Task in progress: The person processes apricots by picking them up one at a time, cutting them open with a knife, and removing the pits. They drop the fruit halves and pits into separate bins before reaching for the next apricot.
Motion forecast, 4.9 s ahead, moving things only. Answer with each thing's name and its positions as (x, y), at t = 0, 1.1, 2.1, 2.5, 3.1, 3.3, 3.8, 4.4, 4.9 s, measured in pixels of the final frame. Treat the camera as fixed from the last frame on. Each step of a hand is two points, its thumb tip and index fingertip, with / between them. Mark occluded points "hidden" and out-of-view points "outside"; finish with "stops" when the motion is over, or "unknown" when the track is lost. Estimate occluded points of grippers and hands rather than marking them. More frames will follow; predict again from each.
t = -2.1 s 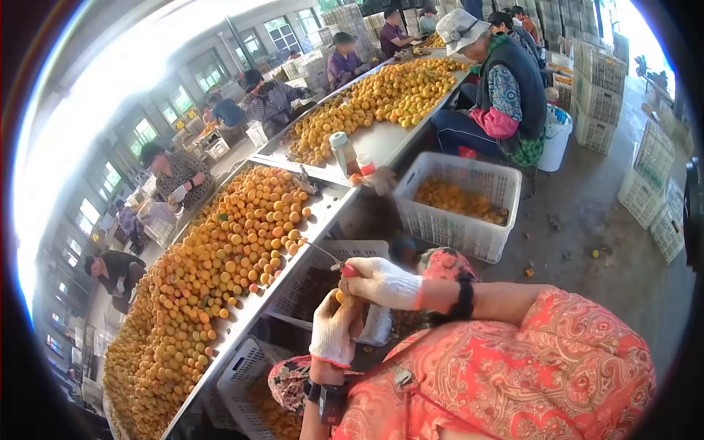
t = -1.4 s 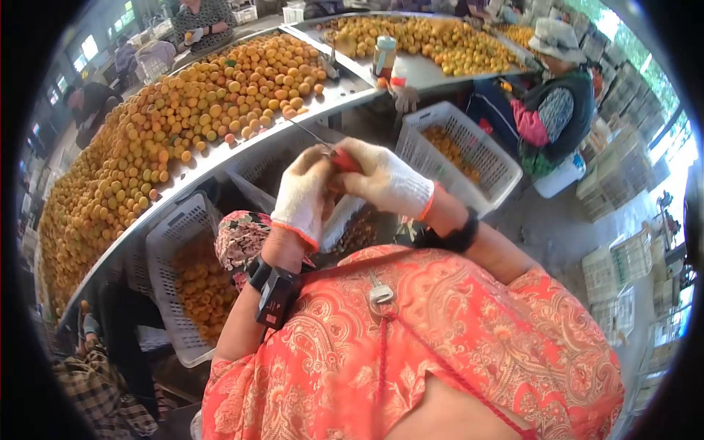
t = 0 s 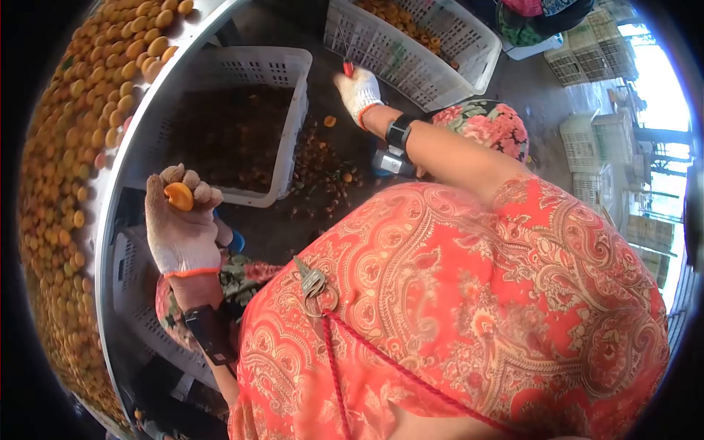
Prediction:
red-handled pitting knife: (349, 69) hidden (367, 80) (362, 79) (337, 66) (329, 66) (343, 75) (376, 65) (231, 59)
apricot half: (178, 196) (161, 227) hidden hidden hidden hidden hidden hidden hidden
apricot half: (329, 121) hidden (342, 80) (336, 79) (319, 72) (312, 72) (329, 82) (351, 76) (191, 102)
left hand: (152, 178)/(178, 170) (145, 219)/(154, 203) (250, 260)/(253, 251) (270, 272)/(272, 264) (286, 192)/(289, 183) (279, 189)/(280, 180) (236, 186)/(236, 176) (188, 306)/(189, 303) (182, 391)/(179, 386)
right hand: (334, 76)/(338, 80) (356, 124)/(358, 124) (349, 62)/(353, 63) (343, 65)/(350, 64) (315, 71)/(326, 73) (309, 69)/(322, 74) (325, 78)/(335, 80) (360, 59)/(356, 67) (201, 85)/(206, 80)

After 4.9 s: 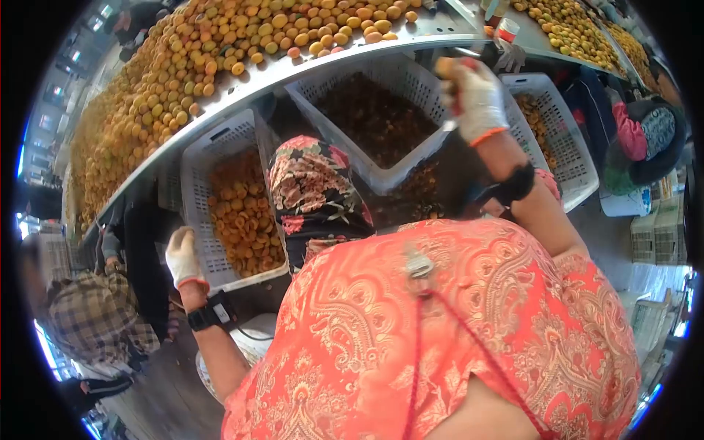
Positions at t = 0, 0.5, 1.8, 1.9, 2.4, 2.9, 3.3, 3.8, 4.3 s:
red-handled pitting knife: (464, 68) (426, 87) (473, 89) (468, 90) (472, 101) (460, 103) (460, 102) (464, 101) (465, 105)
orange apricot: hidden hidden (421, 36) (432, 45) (446, 57) (451, 55) (448, 56) (458, 62) (459, 70)
left hand: (188, 233)/(190, 228) (184, 188)/(189, 182) (423, 45)/(422, 23) (434, 54)/(430, 31) (453, 68)/(441, 43) (462, 62)/(445, 40) (447, 52)/(444, 49) (458, 58)/(458, 58) (447, 54)/(462, 69)
right hand: (447, 66)/(446, 67) (415, 93)/(414, 97) (467, 95)/(461, 101) (465, 98)/(461, 101) (465, 115)/(466, 114) (451, 117)/(459, 113) (452, 115)/(458, 116) (456, 115)/(459, 115) (459, 114)/(465, 116)

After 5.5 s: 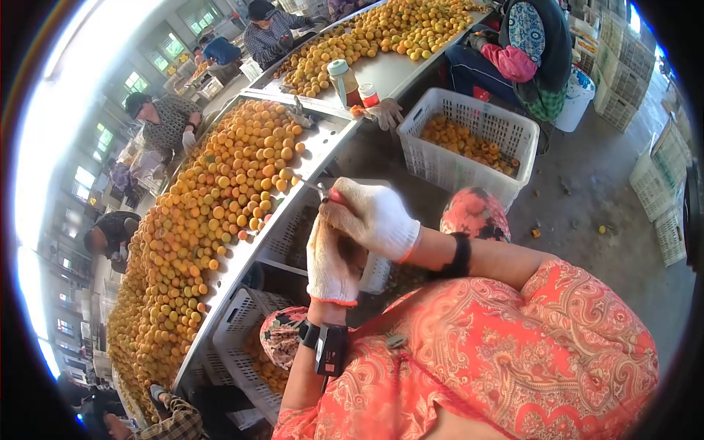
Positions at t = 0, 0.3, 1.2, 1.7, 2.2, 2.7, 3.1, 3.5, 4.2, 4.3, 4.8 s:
red-handled pitting knife: (333, 196) (326, 215) (359, 167) (371, 188) (372, 191) (379, 190) (375, 191) (374, 190) (378, 183) stops
left hand: (326, 212)/(341, 205) (316, 218)/(336, 210) (314, 223)/(342, 211) (310, 225)/(332, 222) (311, 225)/(323, 224) (314, 225)/(332, 221) (319, 224)/(339, 227) (317, 226)/(333, 230) stops
right hand: (325, 211)/(338, 202) (323, 229)/(335, 217) (335, 191)/(352, 185) (330, 198)/(340, 210) (330, 200)/(338, 216) (341, 191)/(345, 212) (332, 202)/(340, 215) (335, 196)/(343, 217) (341, 186)/(346, 204) (345, 184)/(347, 202) (343, 190)/(345, 206)

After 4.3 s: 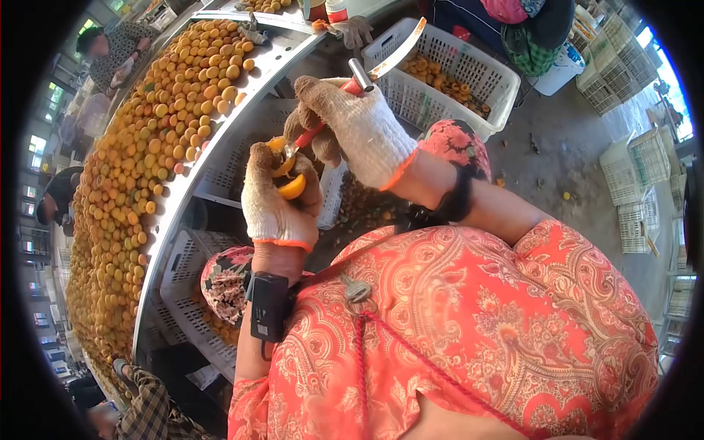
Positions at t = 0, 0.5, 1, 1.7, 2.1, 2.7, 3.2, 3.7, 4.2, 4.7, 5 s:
red-handled pitting knife: (352, 87) (348, 90) (364, 96) (378, 77) (370, 85) (369, 90) (367, 93) (343, 107) (328, 112) (321, 119) (334, 114)
orange apricot: (286, 170) (288, 173) (280, 172) hidden hidden hidden (159, 252) (161, 279) hidden hidden hidden
left hand: (254, 148)/(278, 148) (252, 148)/(282, 148) (245, 151)/(286, 139) outside/(282, 424) outside outside (164, 251)/(150, 214) (161, 267)/(145, 251) (154, 308)/(148, 305) (183, 130)/(186, 124) (229, 97)/(235, 86)
right hand: (300, 86)/(301, 112) (296, 93)/(297, 118) (323, 75)/(314, 108) (343, 56)/(337, 96) (335, 68)/(334, 105) (338, 72)/(336, 106) (331, 80)/(332, 115) (306, 98)/(310, 130) (297, 116)/(302, 138) (315, 127)/(315, 133) (330, 121)/(331, 128)

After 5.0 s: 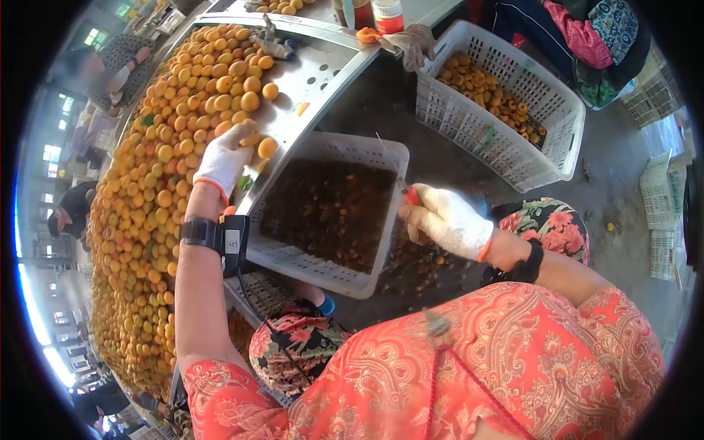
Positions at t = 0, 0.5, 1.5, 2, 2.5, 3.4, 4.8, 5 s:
red-handled pitting knife: (410, 196) (416, 193) (386, 357) (383, 350) (383, 325) (389, 304) (392, 299) (377, 323)
orange apricot: (250, 137) (240, 148) (289, 375) (308, 376) (307, 323) (351, 354) (377, 322) hidden
left hand: (249, 151)/(255, 130) (246, 163)/(245, 125) (311, 383)/(274, 349) (289, 393)/(288, 346) (273, 359)/(327, 293) (303, 380)/(360, 320) (343, 292)/(377, 298) (325, 290)/(360, 272)
right hand: (407, 211)/(405, 216) (413, 210)/(411, 215) (385, 384)/(392, 360) (380, 377)/(387, 355) (379, 354)/(384, 330) (386, 334)/(397, 305) (391, 330)/(381, 306) (388, 359)/(379, 324)

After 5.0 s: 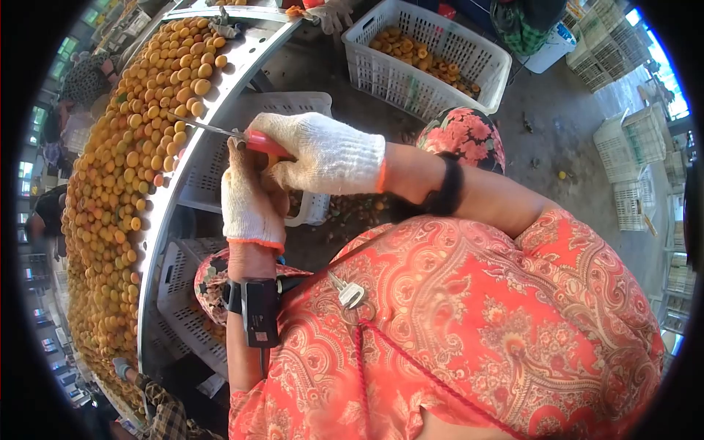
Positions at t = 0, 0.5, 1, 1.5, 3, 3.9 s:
red-handled pitting knife: (254, 140) (242, 145) (260, 122) (364, 78) (383, 168) (308, 102)
orange apricot: hidden hidden hidden hidden (283, 179) (224, 199)
apricot half: hidden hidden hidden (370, 173) hidden (287, 119)
left hand: (227, 134)/(258, 134) (218, 145)/(253, 131) (247, 150)/(269, 162) (206, 158)/(215, 175) (284, 179)/(291, 175) (221, 201)/(223, 171)
right hand: (266, 180)/(259, 148) (247, 170)/(247, 144) (250, 138)/(259, 135) (351, 92)/(357, 96) (376, 171)/(388, 172) (295, 123)/(300, 118)

